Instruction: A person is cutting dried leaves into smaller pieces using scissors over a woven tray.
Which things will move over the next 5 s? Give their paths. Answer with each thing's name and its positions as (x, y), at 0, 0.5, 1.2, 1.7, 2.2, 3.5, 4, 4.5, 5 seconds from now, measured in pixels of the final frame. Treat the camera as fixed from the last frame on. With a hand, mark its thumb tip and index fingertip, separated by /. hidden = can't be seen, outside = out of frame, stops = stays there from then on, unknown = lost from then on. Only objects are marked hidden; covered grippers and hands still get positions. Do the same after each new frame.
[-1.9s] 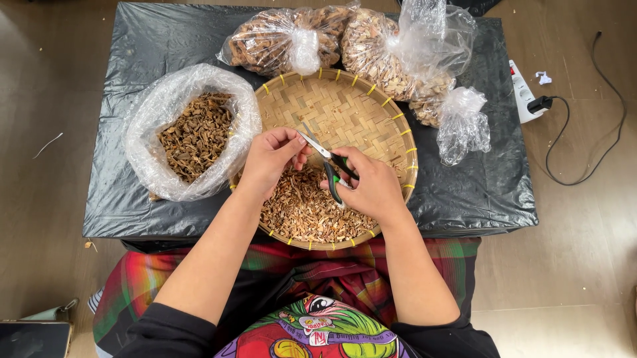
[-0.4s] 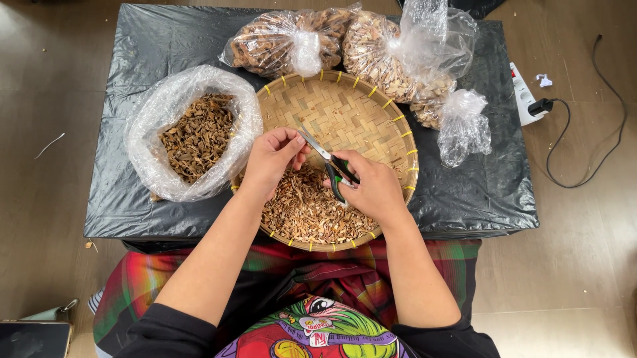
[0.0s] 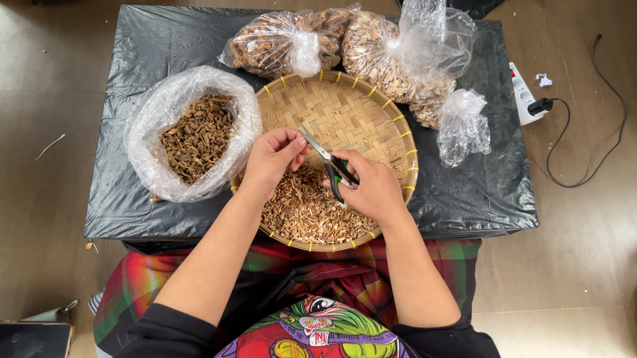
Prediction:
left hand: (303, 139)/(304, 144) (304, 143)/(304, 148) (301, 140)/(304, 144) (302, 140)/(304, 144) (303, 143)/(304, 149) (298, 143)/(305, 120) (308, 143)/(300, 132) (313, 149)/(306, 142) (311, 147)/(306, 144)

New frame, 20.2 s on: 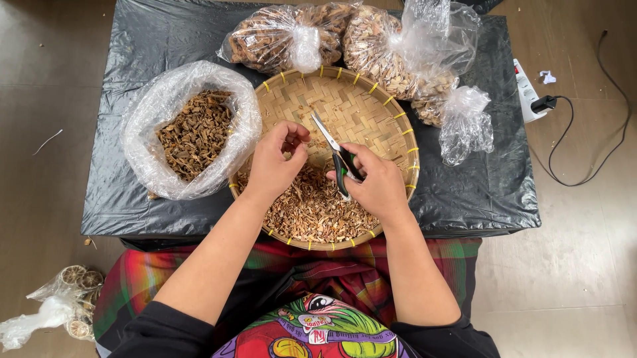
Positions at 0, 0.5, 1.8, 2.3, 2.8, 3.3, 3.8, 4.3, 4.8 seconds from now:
black and green scissors: (337, 151) (334, 150) (251, 159) (254, 161) stops
left hand: (304, 147)/(306, 137) (303, 143)/(310, 135) (182, 158)/(185, 136) (203, 126)/(211, 106) (201, 113)/(209, 98) (206, 114)/(214, 108) (220, 115)/(217, 111) (227, 112)/(226, 102) (218, 111)/(218, 102)
right hand: (333, 177)/(342, 149) (331, 172)/(343, 148) (265, 179)/(263, 158) (266, 182)/(265, 160) stops

